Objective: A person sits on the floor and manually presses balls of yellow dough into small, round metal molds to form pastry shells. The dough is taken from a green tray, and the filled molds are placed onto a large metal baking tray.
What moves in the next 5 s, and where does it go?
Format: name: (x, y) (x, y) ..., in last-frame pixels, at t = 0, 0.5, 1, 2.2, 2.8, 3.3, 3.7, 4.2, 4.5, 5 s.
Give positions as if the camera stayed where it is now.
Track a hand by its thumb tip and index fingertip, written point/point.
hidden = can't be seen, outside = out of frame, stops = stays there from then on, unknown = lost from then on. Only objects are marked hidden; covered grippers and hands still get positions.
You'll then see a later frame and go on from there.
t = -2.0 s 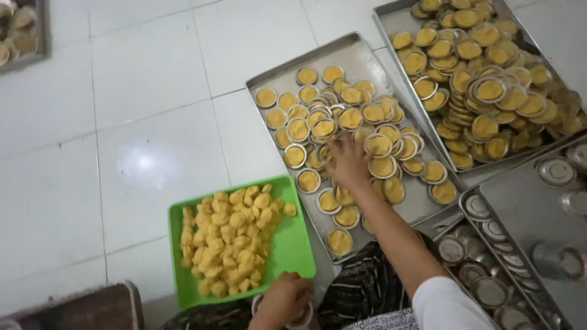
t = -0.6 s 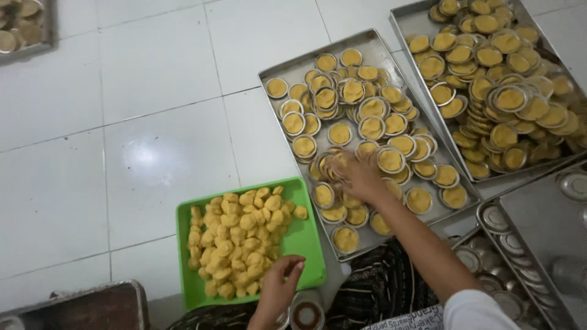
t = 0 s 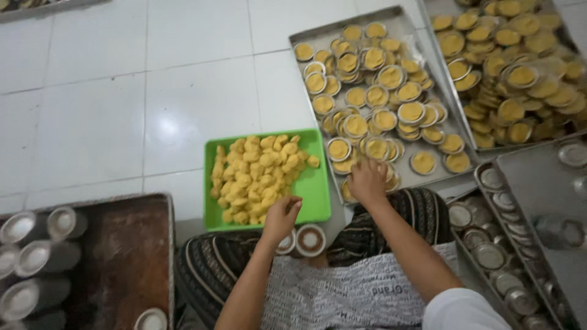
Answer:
small round metal mold: (310, 240) (310, 240) (310, 240) (316, 242) (290, 205) (291, 202) (349, 152) (344, 155) stops
small round metal mold: hidden hidden hidden hidden (311, 238) (311, 238) (311, 238) (279, 208) (281, 195) (294, 207)
yellow dough ball: hidden hidden (291, 145) (318, 203) (291, 209) (290, 203) (348, 152) (344, 155) stops
yellow dough ball: hidden hidden hidden hidden hidden hidden (299, 186) (299, 182) (284, 195) (296, 206)
left hand: (301, 206)/(303, 201) (302, 211)/(304, 205) (309, 228)/(312, 221) (311, 229)/(309, 227) (294, 203)/(290, 197) (284, 196)/(291, 193) (311, 230)/(312, 224) (280, 209)/(278, 212) (282, 198)/(277, 196) (295, 203)/(297, 196)
right hand: (350, 177)/(355, 169) (344, 205)/(351, 206) (291, 150)/(300, 141) (323, 197)/(323, 195) (300, 199)/(299, 201) (301, 204)/(305, 193) (355, 158)/(368, 140) (302, 187)/(307, 174) (293, 204)/(289, 188) (303, 190)/(298, 204)

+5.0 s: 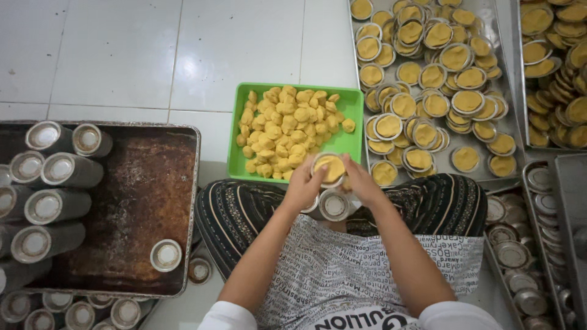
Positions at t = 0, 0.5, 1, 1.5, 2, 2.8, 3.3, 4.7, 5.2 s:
small round metal mold: (329, 170) (397, 136) (396, 137) (396, 137) (396, 137) (396, 137) (396, 137) hidden hidden
small round metal mold: (334, 205) (335, 206) (336, 176) (341, 176) (336, 174) (339, 174) (341, 172) (380, 125) (380, 125)
small round metal mold: hidden hidden hidden hidden hidden hidden hidden (300, 133) (323, 149)
yellow dough ball: (330, 169) (397, 136) (396, 137) (396, 137) (396, 137) (396, 137) (396, 137) hidden hidden
yellow dough ball: hidden hidden (334, 177) (339, 175) (335, 174) (338, 175) (342, 172) (380, 125) (380, 125)
yellow dough ball: hidden hidden hidden hidden hidden hidden hidden (328, 133) (332, 150)
left hand: (329, 166)/(330, 159) (333, 194)/(342, 192) (328, 169)/(326, 173) (352, 182)/(343, 158) (331, 163)/(329, 156) (332, 166)/(325, 162) (332, 162)/(335, 160) (304, 147)/(300, 135) (321, 146)/(326, 148)
right hand: (340, 154)/(328, 167) (403, 139)/(432, 130) (329, 188)/(335, 174) (341, 170)/(338, 175) (346, 162)/(338, 174) (342, 170)/(345, 167) (337, 174)/(344, 154) (319, 147)/(328, 129) (323, 161)/(333, 139)

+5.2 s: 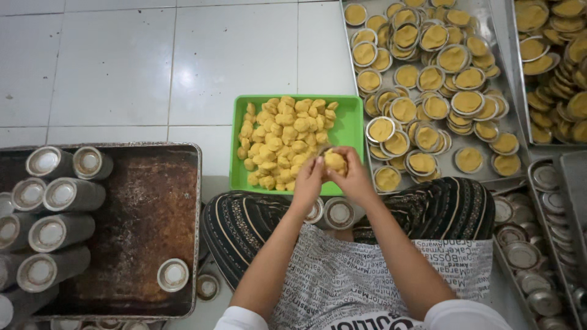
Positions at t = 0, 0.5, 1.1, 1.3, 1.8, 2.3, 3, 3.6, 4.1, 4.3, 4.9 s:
small round metal mold: (326, 161) (334, 174) (333, 186) (336, 190) (335, 194) (395, 147) (408, 150) stops
small round metal mold: hidden hidden hidden hidden hidden (339, 217) (338, 186) (344, 194) (388, 151) stops
small round metal mold: hidden hidden hidden hidden hidden hidden (342, 219) (342, 219) (342, 219) (340, 216) (336, 191)
yellow dough ball: (335, 162) (338, 173) (335, 184) (335, 186) (338, 195) (395, 147) (407, 150) stops
yellow dough ball: hidden hidden hidden hidden (354, 222) (390, 180) (351, 190) (345, 194) (388, 151) stops
left hand: (324, 158)/(329, 159) (341, 176)/(334, 170) (333, 181)/(328, 172) (345, 190)/(338, 170) (340, 188)/(342, 176) (343, 209)/(348, 203) (337, 190)/(325, 185) (351, 196)/(346, 177) (340, 211)/(344, 202) (334, 204)/(334, 198) (334, 188)/(324, 180)
right hand: (327, 172)/(335, 149) (339, 177)/(337, 164) (345, 188)/(338, 183) (332, 189)/(334, 189) (342, 179)/(333, 201) (390, 155)/(389, 162) (339, 197)/(348, 189) (351, 186)/(341, 193) (387, 153)/(389, 159) (393, 159)/(413, 150) (336, 191)/(356, 174)

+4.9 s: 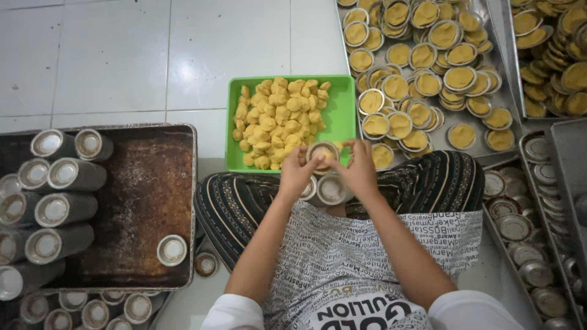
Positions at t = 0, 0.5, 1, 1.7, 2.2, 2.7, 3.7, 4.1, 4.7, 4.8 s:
small round metal mold: (322, 157) (329, 164) (330, 159) (331, 153) (336, 157) (334, 159) (334, 166) (347, 123) hidden hidden
small round metal mold: hidden hidden hidden hidden hidden hidden hidden (320, 138) (298, 132) (292, 131)
yellow dough ball: (324, 160) (329, 164) (330, 160) (331, 156) (335, 160) (335, 162) (335, 170) (348, 127) hidden hidden
left hand: (323, 157)/(313, 151) (335, 158)/(335, 143) (320, 150)/(318, 145) (320, 146)/(317, 144) (327, 154)/(322, 151) (331, 156)/(322, 153) (333, 163)/(332, 157) (312, 139)/(314, 137) (286, 128)/(281, 118) (282, 130)/(279, 121)
right hand: (324, 160)/(344, 145) (337, 150)/(331, 163) (334, 153)/(331, 152) (329, 153)/(335, 152) (328, 153)/(336, 146) (331, 151)/(339, 142) (342, 148)/(335, 151) (360, 126)/(363, 121) (362, 132)/(369, 115) (372, 125)/(380, 99)

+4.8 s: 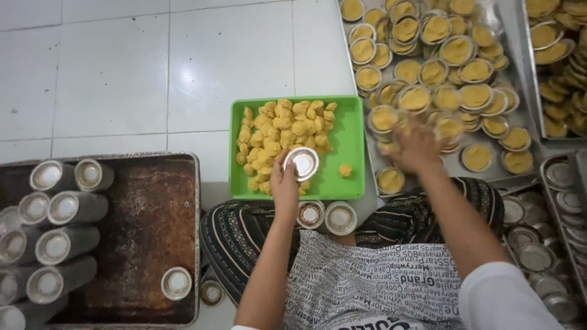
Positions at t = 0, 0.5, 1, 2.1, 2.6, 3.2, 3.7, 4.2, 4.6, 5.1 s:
green plastic tray: (297, 148) (297, 148) (297, 148) (297, 148) (295, 146) (288, 130) (283, 120) (292, 100) (303, 104) (314, 133)
small round metal mold: (301, 164) (311, 158) (321, 164) (363, 150) (383, 133) stops
yellow dough ball: (345, 170) (344, 169) (320, 167) (362, 150) (383, 133) stops
left hand: (290, 164)/(287, 152) (308, 161)/(303, 156) (329, 165)/(320, 157) (340, 187)/(338, 176) (336, 208)/(336, 199) (334, 209)/(334, 202) (329, 203)/(322, 197) (283, 158)/(281, 155) (293, 163)/(291, 158) (343, 204)/(346, 197)
right hand: (385, 152)/(392, 124) (344, 173)/(340, 164) (319, 178)/(334, 157) (369, 150)/(376, 145) (343, 198)/(340, 198) (360, 147)/(359, 151) (299, 162)/(303, 164) (333, 120)/(336, 118) (342, 169)/(343, 166) (352, 176)/(356, 177)

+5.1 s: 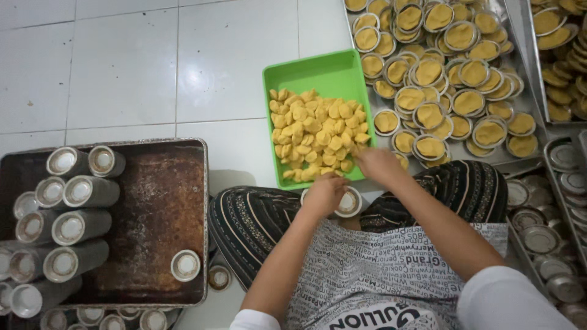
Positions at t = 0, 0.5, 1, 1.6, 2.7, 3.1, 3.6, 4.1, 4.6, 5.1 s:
small round metal mold: (347, 202) (344, 199) (342, 188) (342, 174) (346, 173) (352, 170) (397, 124) (396, 118) stops
small round metal mold: hidden hidden hidden hidden hidden hidden (324, 155) (322, 157) (332, 162) (341, 166)
yellow dough ball: hidden (355, 148) (361, 163) (343, 176) (347, 173) (354, 169) (397, 124) (396, 118) stops
yellow dough ball: hidden hidden hidden hidden hidden hidden hidden (352, 151) (332, 162) (341, 166)
left hand: (347, 188)/(350, 182) (336, 188)/(334, 183) (333, 184)/(331, 183) (335, 170)/(335, 158) (338, 161)/(333, 159) (347, 172)/(337, 171) (314, 157)/(311, 143) (317, 150)/(319, 153) (334, 156)/(332, 151) (330, 152)/(335, 150)
right hand: (355, 162)/(359, 163) (353, 154)/(360, 144) (361, 171)/(365, 155) (338, 168)/(343, 187) (342, 171)/(346, 161) (337, 178)/(349, 155) (401, 125)/(404, 120) (348, 156)/(350, 146) (336, 154)/(334, 152) (337, 152)/(338, 160)

